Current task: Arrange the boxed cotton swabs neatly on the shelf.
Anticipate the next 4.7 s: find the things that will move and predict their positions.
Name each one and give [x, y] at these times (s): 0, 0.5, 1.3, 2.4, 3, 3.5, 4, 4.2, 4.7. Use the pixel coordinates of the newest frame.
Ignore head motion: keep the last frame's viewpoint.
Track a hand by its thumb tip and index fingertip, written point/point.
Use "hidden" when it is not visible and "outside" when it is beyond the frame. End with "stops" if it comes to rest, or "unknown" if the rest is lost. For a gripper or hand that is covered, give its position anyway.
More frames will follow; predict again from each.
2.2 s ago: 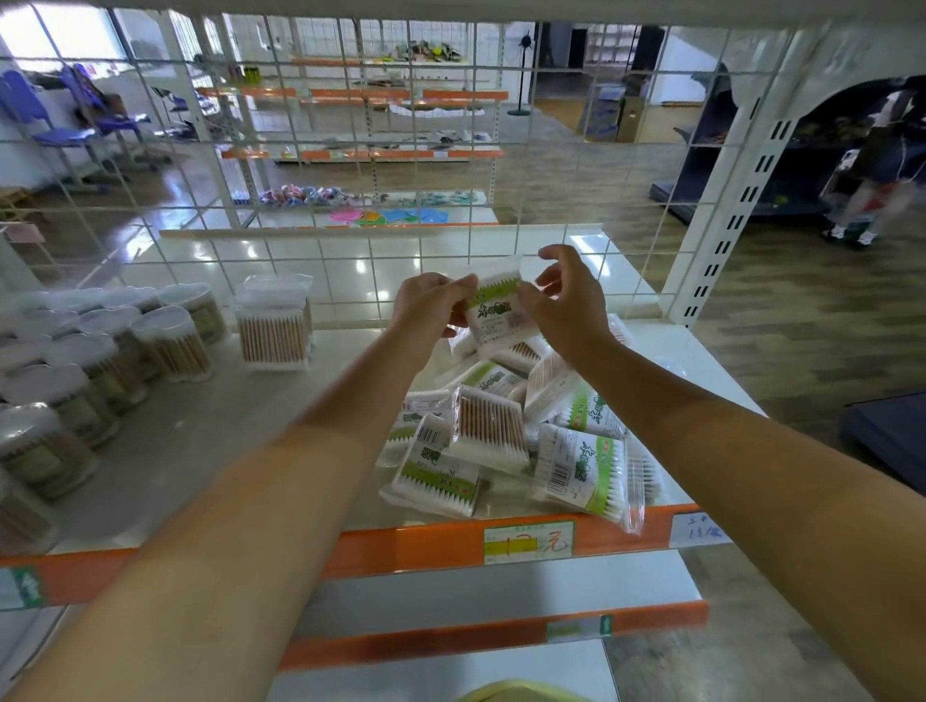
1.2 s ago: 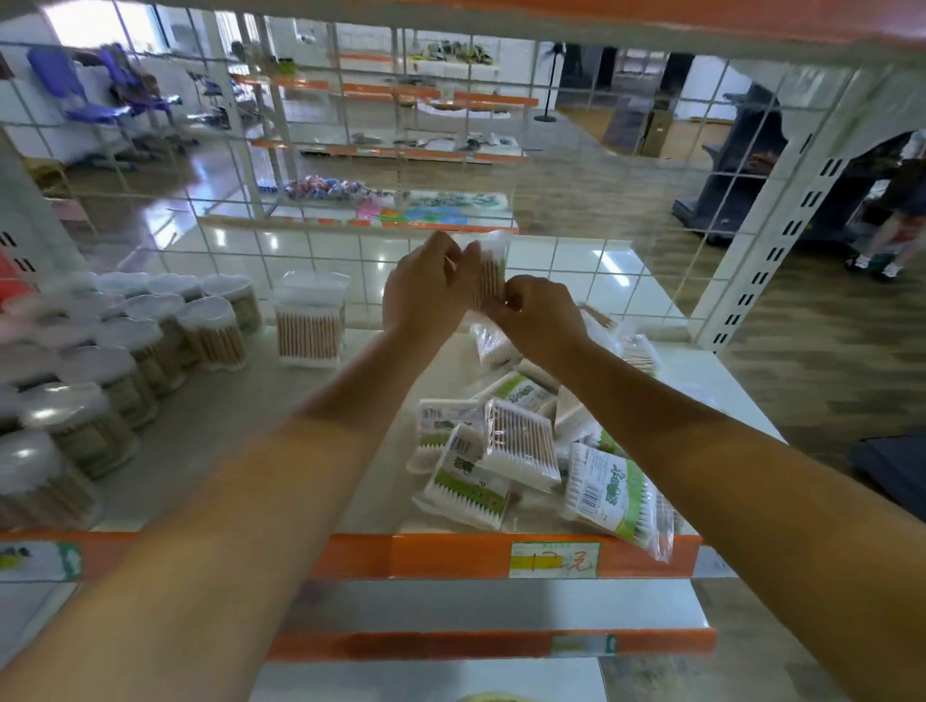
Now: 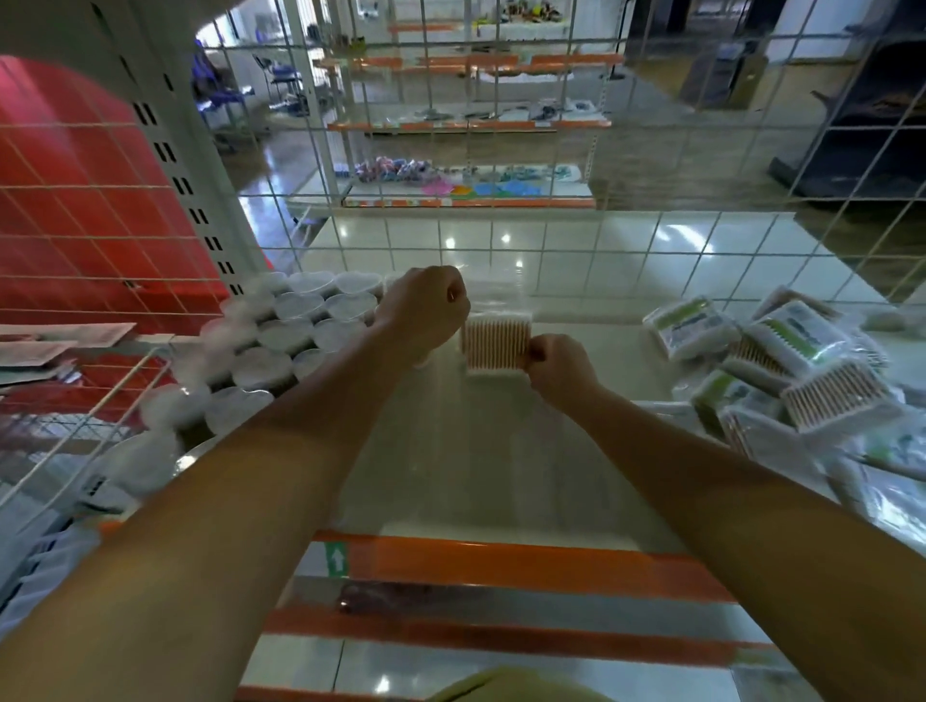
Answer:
clear cotton swab pack with green label: hidden hidden hidden [845, 415] [861, 345] [823, 310] [746, 329] [727, 333] [578, 330]
left hand: [455, 289]/[461, 302] [462, 306]/[464, 318] [593, 296]/[592, 309] [749, 348]/[742, 358] [768, 325]/[757, 351] [781, 327]/[745, 328] [779, 294]/[750, 275] [740, 298]/[721, 284] [567, 311]/[566, 287]
right hand: [526, 352]/[521, 360] [516, 353]/[516, 359] [647, 314]/[644, 324] [821, 369]/[850, 374] [868, 294]/[859, 299] [856, 284]/[849, 258] [739, 320]/[783, 315] [714, 316]/[776, 316] [600, 336]/[612, 310]

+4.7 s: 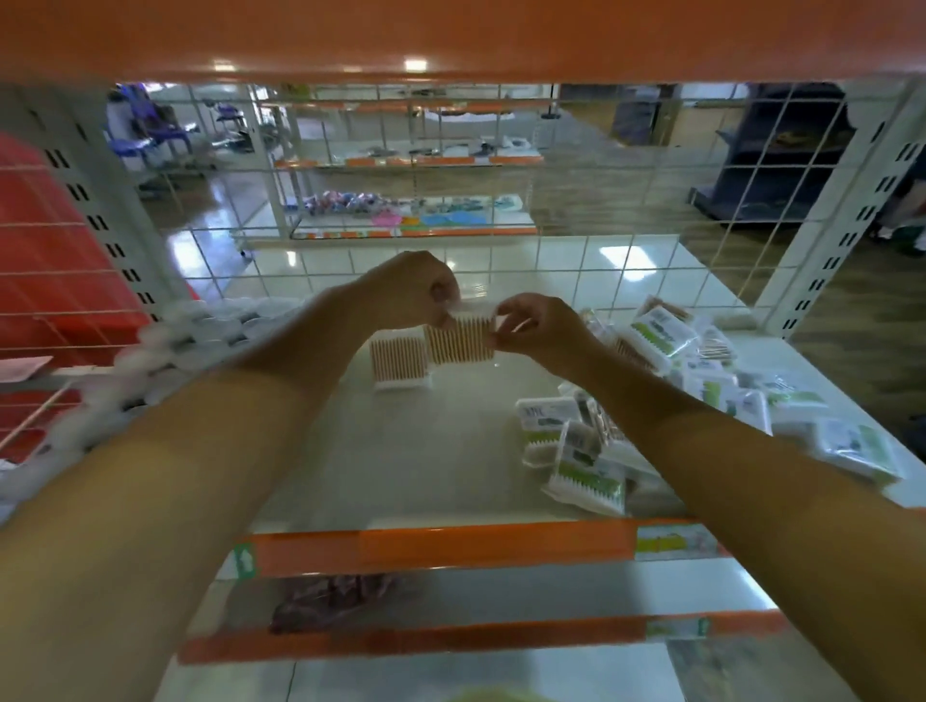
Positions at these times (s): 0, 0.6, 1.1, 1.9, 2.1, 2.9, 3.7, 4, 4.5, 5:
clear cotton swab pack with green label: [463, 337] [394, 372] [387, 371] [404, 364] stops
clear cotton swab pack with green label: [658, 336] [658, 336] [658, 336] hidden hidden [662, 330] [621, 316] [577, 308] [516, 313] [530, 318]
left hand: [453, 321]/[453, 301] [394, 341]/[390, 336] [388, 344]/[398, 322] [544, 300]/[549, 274] [582, 300]/[592, 274] [636, 323]/[637, 312] [602, 328]/[592, 313] [553, 327]/[544, 319] [522, 302]/[520, 287] [494, 294]/[508, 261]
right hand: [481, 341]/[494, 319] [461, 378]/[472, 359] [463, 376]/[473, 360] [592, 306]/[579, 296] [643, 310]/[629, 302] [678, 323]/[699, 351] [642, 297]/[651, 296] [597, 295]/[605, 283] [521, 318]/[528, 299] [553, 306]/[542, 297]

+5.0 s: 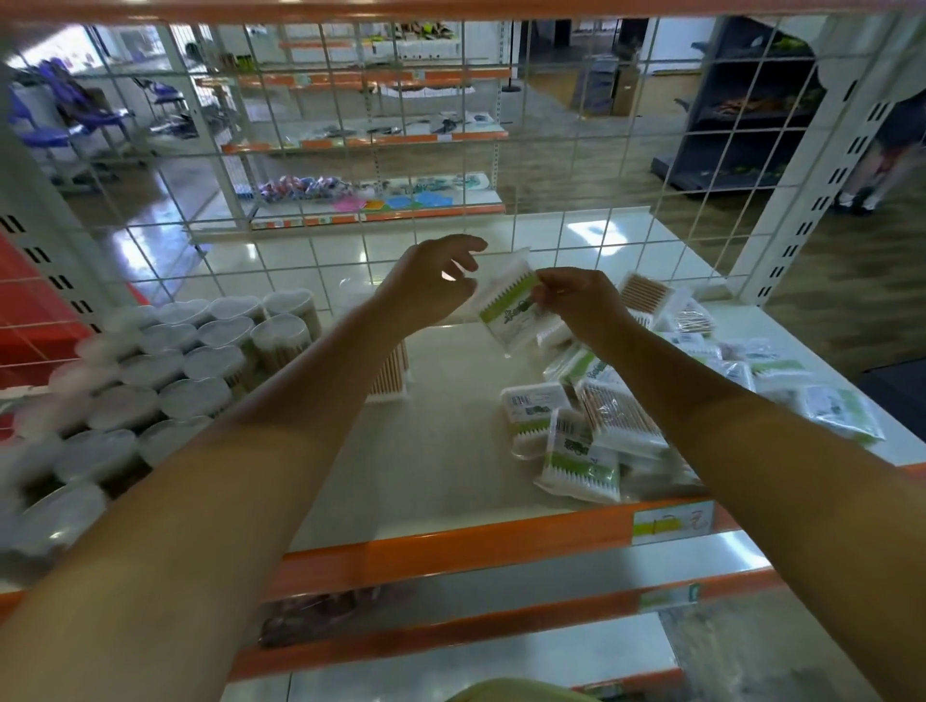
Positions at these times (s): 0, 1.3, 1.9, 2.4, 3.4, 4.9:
clear cotton swab pack with green label: [511, 302] [475, 361] [364, 377] [365, 389] hidden [375, 386]
left hand: [473, 281]/[485, 244] [462, 355]/[465, 326] [314, 319]/[330, 299] [311, 349]/[329, 329] [449, 322]/[464, 306] [545, 375]/[562, 377]
right hand: [535, 289]/[523, 280] [490, 324]/[496, 337] [382, 343]/[396, 345] [378, 355]/[389, 348] [486, 312]/[483, 283] [612, 362]/[583, 359]

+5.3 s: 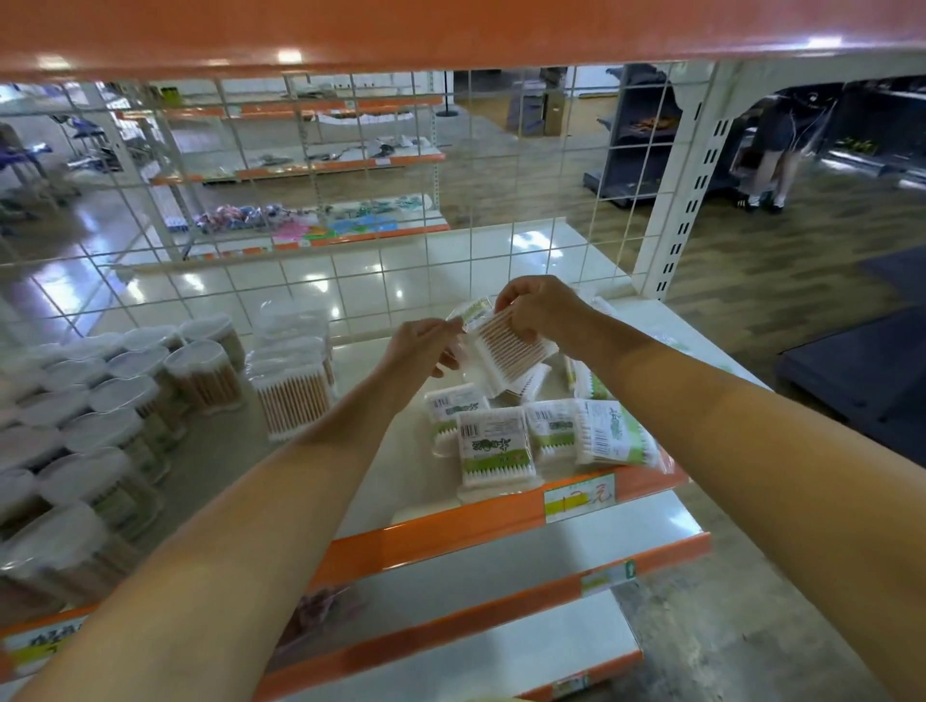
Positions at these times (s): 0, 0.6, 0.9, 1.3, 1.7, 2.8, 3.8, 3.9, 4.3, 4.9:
clear cotton swab pack with green label: [503, 347] [483, 320] [461, 322] [425, 336] [354, 333] [293, 414] stops
left hand: [460, 321]/[469, 338] [462, 325]/[457, 316] [438, 326]/[435, 318] [402, 333]/[402, 332] [317, 328]/[318, 307] [248, 350]/[253, 333] [450, 302]/[460, 292] [466, 305]/[475, 296] [490, 315]/[495, 310] [480, 325]/[486, 320]
right hand: [524, 324]/[500, 313] [503, 340]/[487, 315] [481, 349]/[472, 329] [441, 328]/[436, 316] [366, 308]/[372, 306] [306, 388]/[313, 374] [522, 306]/[521, 292] [538, 302]/[536, 291] [519, 324]/[506, 304] [523, 340]/[483, 323]

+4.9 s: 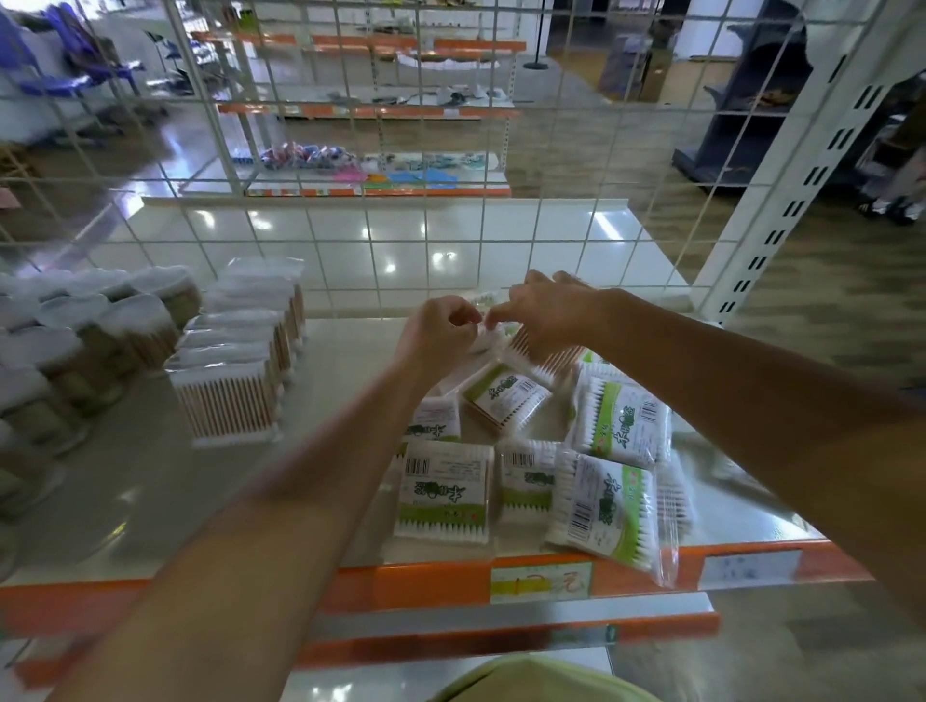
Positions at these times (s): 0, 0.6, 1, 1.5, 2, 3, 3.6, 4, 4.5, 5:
clear cotton swab pack with green label: [541, 349] [518, 319] [402, 313] [220, 333] [195, 422] [178, 429] stops
clear cotton swab pack with green label: [443, 492] [443, 492] [443, 492] [443, 492] [443, 492] [443, 492] [443, 492] [442, 486] [440, 449] [424, 354]
left hand: [473, 323]/[483, 319] [455, 314]/[458, 301] [384, 294]/[375, 276] [215, 301]/[206, 279] [183, 402]/[180, 382] [174, 377]/[177, 323] [380, 414]/[393, 371] [396, 440]/[419, 424] [400, 405]/[411, 389] [399, 364]/[377, 335]
right hand: [525, 350]/[482, 320] [516, 305]/[510, 276] [435, 304]/[450, 292] [339, 314]/[361, 306] [342, 362]/[363, 359] [334, 368]/[351, 365] [403, 373]/[413, 355] [426, 450]/[445, 433] [428, 424]/[436, 414] [447, 339]/[446, 341]

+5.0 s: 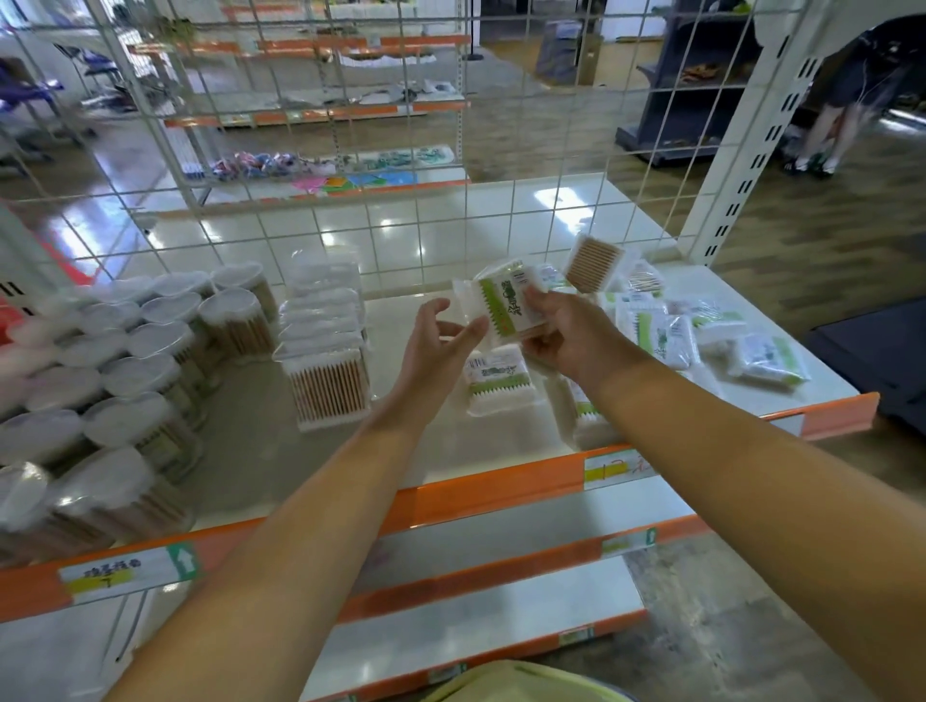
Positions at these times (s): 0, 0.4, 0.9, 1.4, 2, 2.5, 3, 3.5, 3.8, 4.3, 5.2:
clear cotton swab pack with green label: [503, 304] [476, 291] [462, 296] [472, 296] [468, 311] [338, 400] [325, 408] [318, 404] [321, 404] [317, 396] [347, 400]
left hand: [485, 314]/[451, 298] [470, 303]/[461, 292] [457, 275]/[448, 268] [455, 273]/[464, 272] [409, 296]/[398, 271] [262, 322]/[272, 308] [275, 355]/[286, 339] [276, 377]/[279, 370] [284, 385]/[283, 375] [300, 390]/[292, 369] [325, 340]/[295, 299]
right hand: [519, 291]/[516, 293] [498, 287]/[492, 297] [480, 291]/[478, 282] [459, 279]/[461, 281] [500, 295]/[508, 252] [381, 382]/[369, 330] [357, 392]/[361, 361] [349, 393]/[357, 362] [347, 390]/[373, 347] [344, 393]/[351, 362] [384, 351]/[399, 308]

